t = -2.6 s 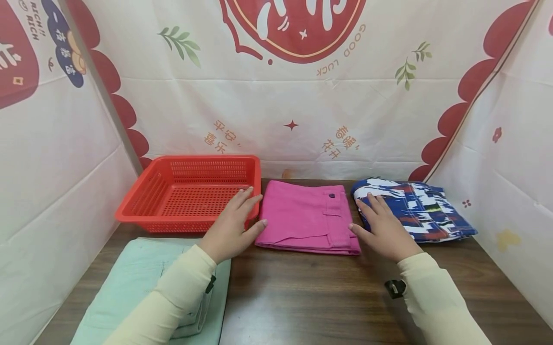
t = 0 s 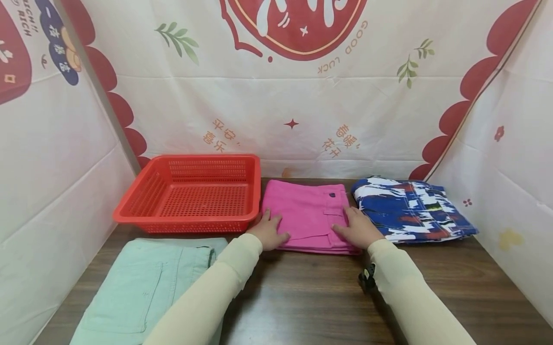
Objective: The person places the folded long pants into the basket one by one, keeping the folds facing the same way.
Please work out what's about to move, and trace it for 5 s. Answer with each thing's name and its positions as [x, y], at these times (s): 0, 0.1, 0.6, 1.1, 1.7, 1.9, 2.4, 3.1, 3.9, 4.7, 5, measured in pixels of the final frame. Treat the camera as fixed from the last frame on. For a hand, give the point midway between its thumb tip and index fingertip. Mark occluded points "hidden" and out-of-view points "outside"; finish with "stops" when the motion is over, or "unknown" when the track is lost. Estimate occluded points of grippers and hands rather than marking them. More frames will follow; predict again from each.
left hand: [295, 224] [294, 224] [294, 225] [294, 225] [294, 225] [294, 224] [292, 223] [281, 214] stops

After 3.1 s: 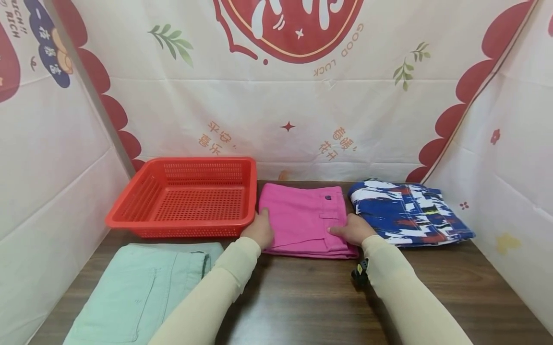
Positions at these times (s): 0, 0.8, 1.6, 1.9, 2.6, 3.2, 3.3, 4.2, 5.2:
folded pink pants: [304, 220] [304, 221] [305, 221] [305, 221] [305, 221] [307, 221] [308, 221] [311, 222] [314, 225]
right hand: [344, 227] [344, 227] [347, 224] [348, 225] [349, 223] [351, 222] [351, 222] [355, 222] [360, 225]

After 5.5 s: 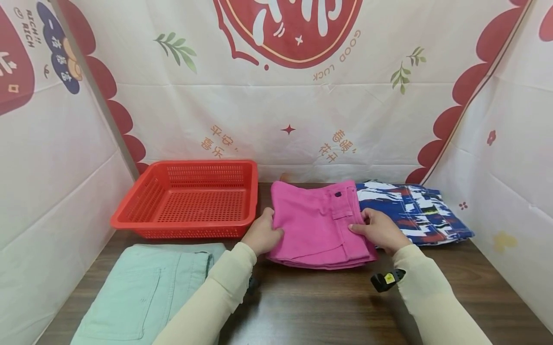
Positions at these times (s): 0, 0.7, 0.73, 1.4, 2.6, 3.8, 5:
folded pink pants: [316, 225] [315, 223] [314, 220] [312, 218] [310, 214] [310, 211] [305, 227]
left hand: [289, 222] [286, 221] [286, 221] [283, 219] [276, 214] stops
right hand: [361, 226] [361, 224] [361, 224] [360, 221] [362, 218] [360, 212] [353, 216]

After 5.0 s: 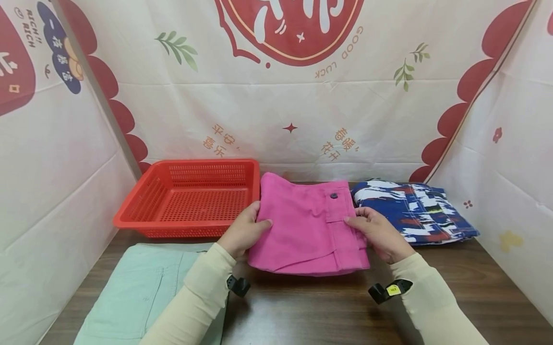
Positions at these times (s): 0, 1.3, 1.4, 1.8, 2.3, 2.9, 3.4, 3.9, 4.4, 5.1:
folded pink pants: [307, 226] [302, 224] [301, 224] [297, 220] [292, 218] [287, 217] [285, 216] [283, 215] [279, 214] [274, 211]
left hand: [281, 212] [270, 213] [269, 213] [263, 210] [258, 209] [252, 210] [248, 208] [245, 208] [241, 208] [237, 205]
right hand: [356, 216] [355, 211] [355, 210] [352, 208] [349, 205] [344, 203] [342, 202] [340, 200] [337, 199] [332, 197]

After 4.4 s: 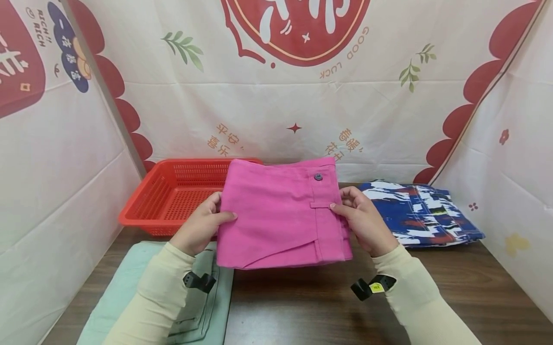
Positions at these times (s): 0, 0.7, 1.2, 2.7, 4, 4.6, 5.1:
folded pink pants: [283, 214] [278, 211] [274, 210] [259, 201] [246, 193] [246, 189] [241, 186]
left hand: [245, 207] [241, 204] [237, 202] [223, 197] [210, 188] [211, 184] [207, 181]
right hand: [341, 199] [336, 197] [332, 196] [317, 187] [304, 180] [303, 178] [298, 174]

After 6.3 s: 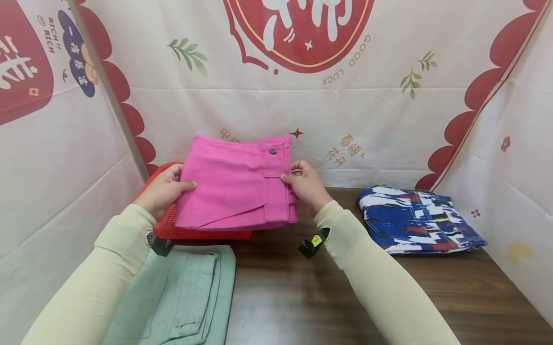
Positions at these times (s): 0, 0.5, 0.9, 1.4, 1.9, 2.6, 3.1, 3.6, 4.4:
folded pink pants: [238, 183] [231, 182] [226, 182] [221, 180] [216, 177] [207, 175] [205, 176] [202, 176] [201, 180]
left hand: [205, 176] [199, 176] [194, 176] [190, 174] [185, 172] [176, 171] [174, 172] [172, 172] [170, 177]

